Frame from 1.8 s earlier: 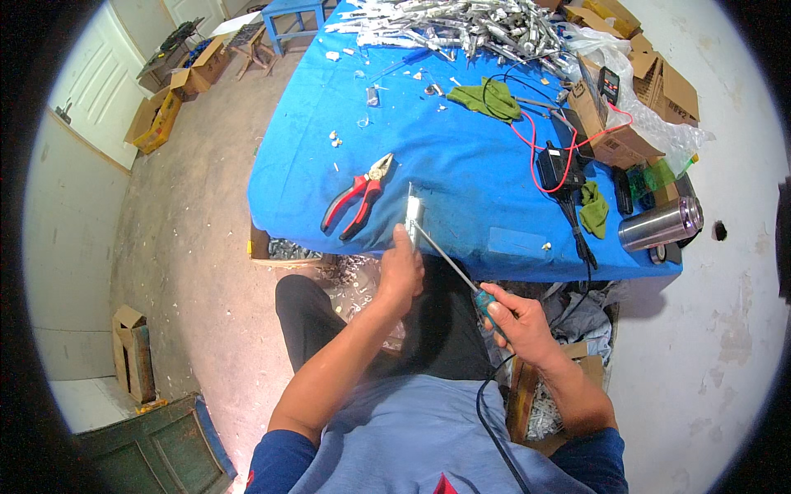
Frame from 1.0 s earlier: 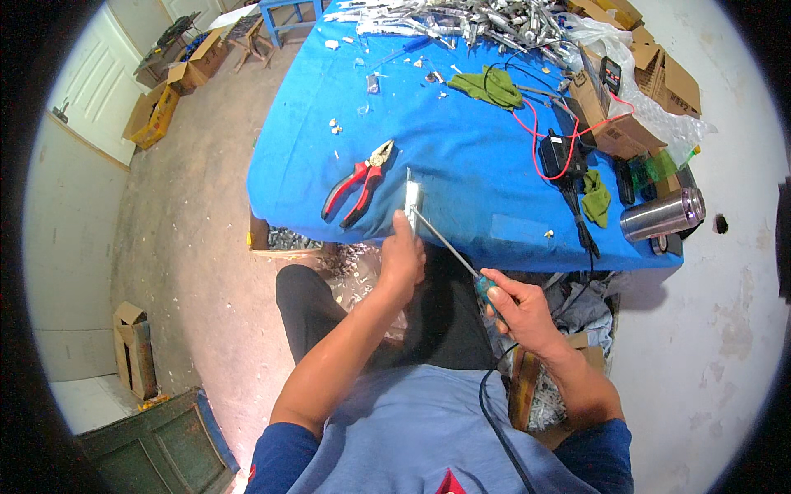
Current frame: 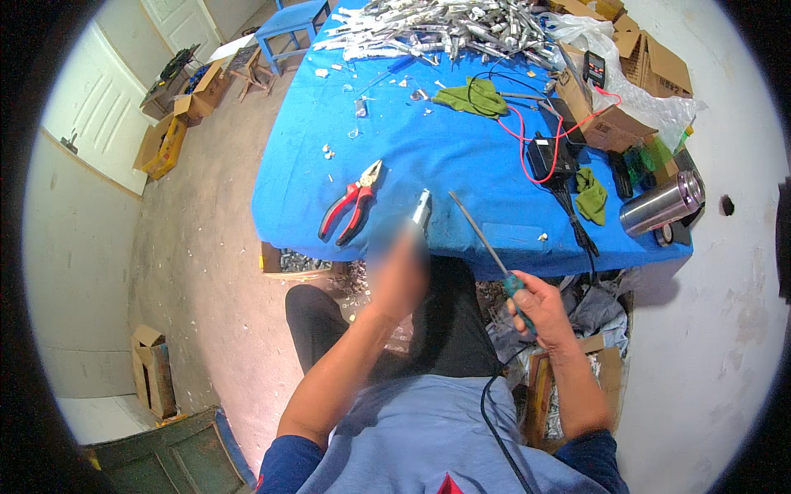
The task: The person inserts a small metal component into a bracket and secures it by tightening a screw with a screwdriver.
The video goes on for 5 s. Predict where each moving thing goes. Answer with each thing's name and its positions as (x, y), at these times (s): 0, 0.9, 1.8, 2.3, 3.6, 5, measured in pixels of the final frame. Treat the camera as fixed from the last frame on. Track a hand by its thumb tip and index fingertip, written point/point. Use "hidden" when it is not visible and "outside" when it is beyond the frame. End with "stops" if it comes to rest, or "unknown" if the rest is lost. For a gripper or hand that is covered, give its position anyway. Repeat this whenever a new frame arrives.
teal-handled screwdriver: (502, 268) (482, 297) (480, 295) (475, 284) (467, 280) (465, 275)
left hand: (412, 234)/(401, 268) (423, 236)/(415, 268) (403, 232)/(407, 274) (402, 230)/(408, 271) stops
right hand: (515, 290)/(508, 274) (503, 313)/(488, 303) (497, 321)/(498, 295) (494, 307)/(488, 284) (484, 296)/(476, 282) (485, 299)/(481, 274)

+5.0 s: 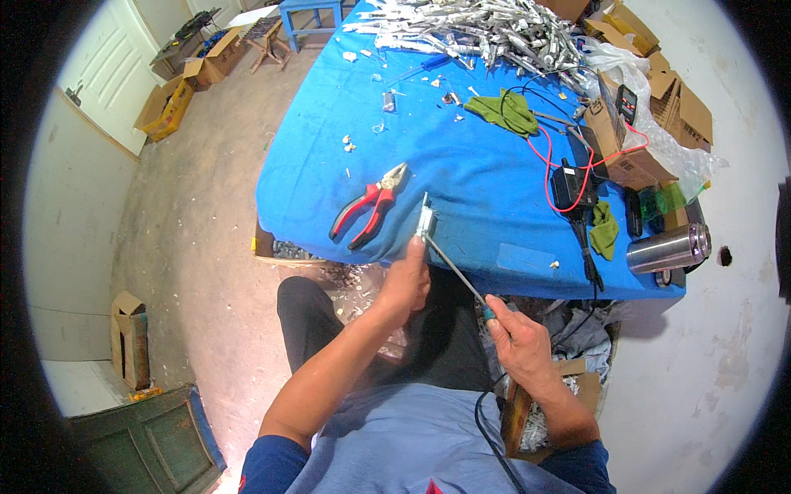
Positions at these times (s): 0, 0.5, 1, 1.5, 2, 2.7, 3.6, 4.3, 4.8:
white and metal bracket assembly: (423, 230) (422, 220) (430, 226) (419, 229) (414, 226) (414, 222) stops
left hand: (415, 235)/(411, 279) (423, 228)/(413, 272) (439, 236)/(434, 277) (417, 238)/(409, 281) (413, 236)/(408, 280) (414, 232)/(411, 275) stops
right hand: (493, 322)/(492, 296) (492, 312)/(477, 301) (490, 318)/(475, 305) (496, 324)/(492, 295) (494, 323)/(490, 293) (485, 316)/(476, 300) (486, 319)/(486, 288) (493, 304)/(483, 286) (497, 297)/(486, 283)

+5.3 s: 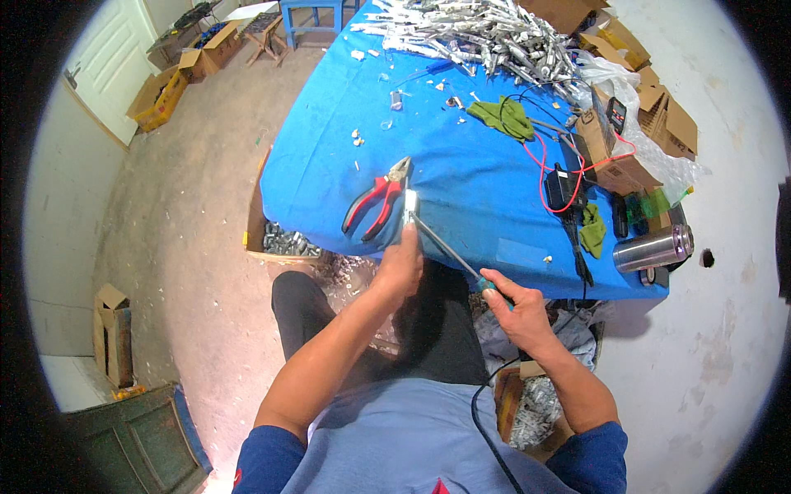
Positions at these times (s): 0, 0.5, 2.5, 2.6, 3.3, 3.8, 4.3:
teal-handled screwdriver: (472, 272) (472, 278) (476, 273) (476, 273) (464, 285) (466, 289) (478, 278)
left hand: (409, 222)/(407, 265) (410, 233)/(413, 275) (412, 232)/(406, 276) (412, 232)/(406, 276) (412, 223)/(409, 265) (430, 223)/(425, 264) (425, 233)/(418, 275)
right hand: (489, 291)/(485, 269) (489, 303)/(488, 276) (498, 298)/(490, 272) (498, 297)/(490, 272) (479, 292)/(466, 284) (487, 293)/(467, 287) (498, 294)/(488, 278)

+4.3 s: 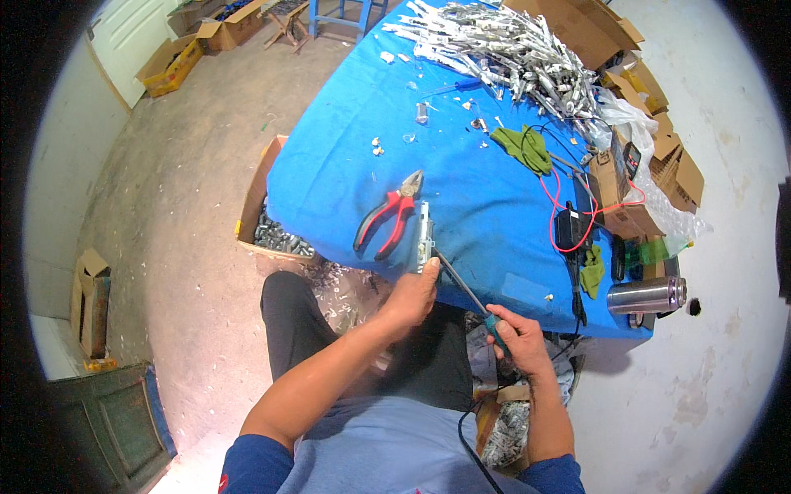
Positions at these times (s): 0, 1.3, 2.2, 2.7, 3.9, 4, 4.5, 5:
teal-handled screwdriver: (480, 306) (472, 294) (472, 290) (462, 292) (477, 294) (477, 294) (478, 287) (479, 286)
white and metal bracket assembly: (425, 242) (415, 231) (413, 232) (411, 231) (421, 237) stops
left hand: (434, 255)/(421, 297) (416, 241)/(406, 283) (417, 243)/(405, 286) (417, 240)/(409, 284) (419, 247)/(410, 291) (419, 247)/(410, 291) (418, 243)/(408, 287) (418, 242)/(411, 285)
right hand: (498, 325)/(489, 308) (483, 323)/(482, 294) (489, 313)/(481, 291) (472, 322)/(473, 298) (495, 311)/(483, 296) (497, 312)/(485, 295) (496, 311)/(490, 293) (492, 315)/(492, 289)

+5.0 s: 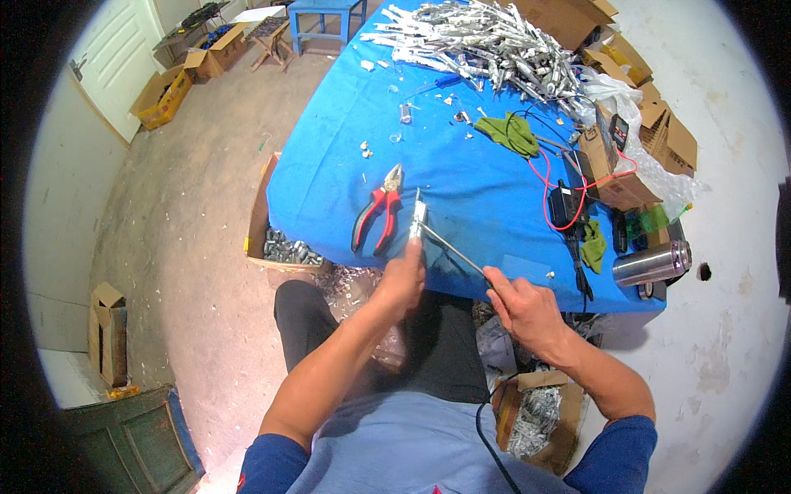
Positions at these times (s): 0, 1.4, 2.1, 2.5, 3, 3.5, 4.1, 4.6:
teal-handled screwdriver: (477, 269) (484, 258) (482, 260) (476, 242) (442, 225) (452, 204) (454, 210) (447, 216)
white and metal bracket assembly: (417, 225) (416, 224) (419, 223) (422, 232) (431, 229) (439, 226) (446, 236) (448, 236)
left hand: (414, 234)/(412, 276) (413, 232)/(409, 273) (415, 231)/(410, 271) (424, 240)/(428, 280) (438, 237)/(451, 278) (433, 229)/(443, 273) (393, 220)/(392, 255) (427, 225)/(409, 235)
right hand: (493, 296)/(490, 270) (504, 275)/(496, 260) (502, 287)/(499, 258) (479, 272)/(476, 269) (446, 263)/(458, 241) (456, 240)/(462, 221) (484, 236)/(482, 213) (482, 244)/(480, 216)

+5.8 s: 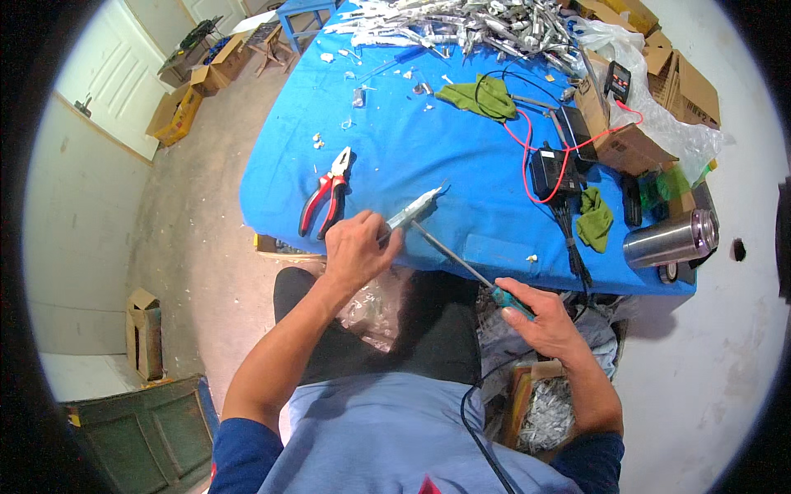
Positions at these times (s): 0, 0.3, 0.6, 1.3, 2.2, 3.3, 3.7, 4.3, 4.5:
teal-handled screwdriver: (480, 277) (475, 274) (473, 275) (471, 249) (474, 237) (477, 231) (478, 231) (475, 233) (478, 239)
right hand: (507, 313)/(502, 281) (501, 306)/(494, 277) (499, 305)/(490, 278) (512, 273)/(495, 252) (517, 256)/(501, 237) (517, 250)/(500, 232) (514, 240)/(497, 233) (508, 249)/(491, 231) (508, 250)/(493, 241)

